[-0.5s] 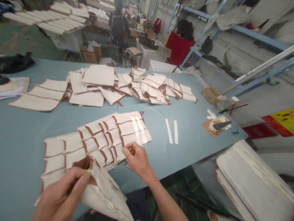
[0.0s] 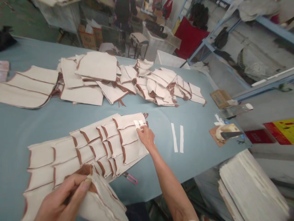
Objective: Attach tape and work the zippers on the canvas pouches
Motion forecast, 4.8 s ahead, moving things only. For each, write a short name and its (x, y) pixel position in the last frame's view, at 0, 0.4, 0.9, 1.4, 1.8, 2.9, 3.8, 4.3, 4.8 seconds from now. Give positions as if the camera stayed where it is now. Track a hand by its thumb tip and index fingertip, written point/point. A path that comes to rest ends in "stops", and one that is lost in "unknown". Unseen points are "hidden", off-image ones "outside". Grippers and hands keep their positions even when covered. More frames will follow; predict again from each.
cream canvas pouch with brown lining: outside (97, 211) (97, 193) outside outside hidden hidden outside outside
white tape strip: (137, 125) (139, 129) (137, 130) (95, 186) outside outside outside outside outside
right hand: (138, 129)/(141, 128) (136, 127)/(139, 126) (135, 130)/(136, 132) (107, 193)/(102, 200) outside outside unknown

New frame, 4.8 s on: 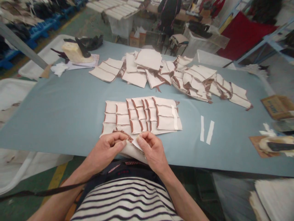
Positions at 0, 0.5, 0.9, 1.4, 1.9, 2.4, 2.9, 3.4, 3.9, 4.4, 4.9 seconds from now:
cream canvas pouch with brown lining: (131, 151) (129, 149) (127, 150) (123, 152) (124, 153) (128, 155) (132, 157) (131, 168) (126, 173) (126, 171) (124, 167)
white tape strip: (137, 144) (135, 141) (132, 141) (134, 142) (136, 144) (131, 153) (131, 147) (136, 155) (132, 160) (130, 164) (130, 162)
left hand: (129, 142)/(130, 146) (130, 141)/(132, 144) (127, 138)/(129, 141) (127, 139)/(128, 140) (126, 140)/(126, 142) (123, 144)/(125, 148) (123, 136)/(124, 138) (127, 140)/(128, 146) (122, 143)/(129, 145) (122, 144)/(132, 144) (129, 140)/(120, 147)
right hand: (135, 138)/(137, 143) (136, 135)/(135, 138) (135, 134)/(132, 140) (134, 135)/(132, 140) (128, 138)/(131, 140) (126, 138)/(131, 143) (125, 129)/(133, 134) (132, 140)/(130, 132) (131, 143)/(132, 146) (130, 144)/(133, 148) (127, 143)/(134, 146)

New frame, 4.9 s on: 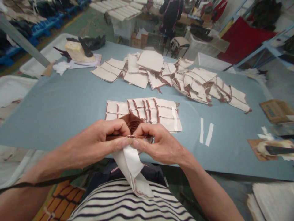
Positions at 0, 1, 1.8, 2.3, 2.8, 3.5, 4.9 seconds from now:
cream canvas pouch with brown lining: (128, 166) (130, 164) (130, 172) (130, 173) (132, 169) (133, 156) (144, 160)
white tape strip: (133, 161) (136, 157) (133, 170) (134, 174) (137, 173) (142, 167) (142, 163)
left hand: (133, 139)/(123, 146) (130, 137)/(131, 142) (121, 150)/(142, 152) (127, 152)/(127, 158) (121, 151)/(131, 151) (117, 125)/(116, 126) (141, 139)/(128, 151)
right hand: (130, 142)/(137, 146) (133, 142)/(137, 144) (136, 156)/(138, 154) (141, 162)/(142, 157) (143, 156)/(142, 160) (145, 151)/(142, 156) (141, 149)/(147, 151)

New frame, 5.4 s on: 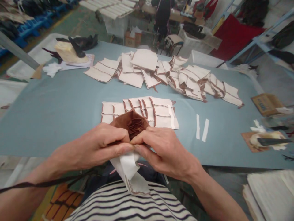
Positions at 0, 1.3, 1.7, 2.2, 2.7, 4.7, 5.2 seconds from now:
cream canvas pouch with brown lining: (129, 161) (138, 176) (140, 199) (131, 183) (129, 197) (129, 187) (128, 189)
white tape strip: (129, 166) hidden (121, 220) (116, 209) outside (105, 211) (104, 215)
right hand: (133, 145)/(132, 149) (150, 150)/(158, 150) (155, 162)/(162, 158) (143, 163)/(149, 156) (138, 163)/(146, 160) (132, 164)/(134, 162) (133, 166)/(137, 162)

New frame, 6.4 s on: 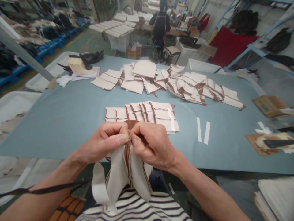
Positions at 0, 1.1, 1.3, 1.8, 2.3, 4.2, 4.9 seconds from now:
cream canvas pouch with brown lining: (128, 167) (127, 163) (141, 168) (134, 169) (135, 170) (133, 126) (135, 141)
white tape strip: (99, 184) (88, 174) (94, 175) (105, 175) (109, 175) hidden hidden
left hand: (132, 135)/(114, 145) (107, 131)/(110, 135) (131, 142)/(131, 142) (131, 137)/(127, 150) unknown
right hand: (133, 138)/(134, 144) (141, 138)/(148, 144) (139, 139)/(146, 146) (144, 141)/(143, 146) (139, 146)/(144, 146) (138, 118)/(150, 114) (129, 131)/(134, 120)

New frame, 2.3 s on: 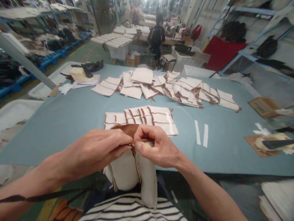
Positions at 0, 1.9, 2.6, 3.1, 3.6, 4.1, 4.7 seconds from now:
cream canvas pouch with brown lining: (131, 169) (130, 128) (132, 142) (130, 149) (126, 157) (134, 164) (141, 168)
right hand: (136, 146)/(140, 147) (134, 120)/(146, 117) (127, 133)/(131, 122) (124, 138)/(132, 129) (127, 140)/(129, 142) (121, 141)/(136, 141) (133, 143)/(145, 145)

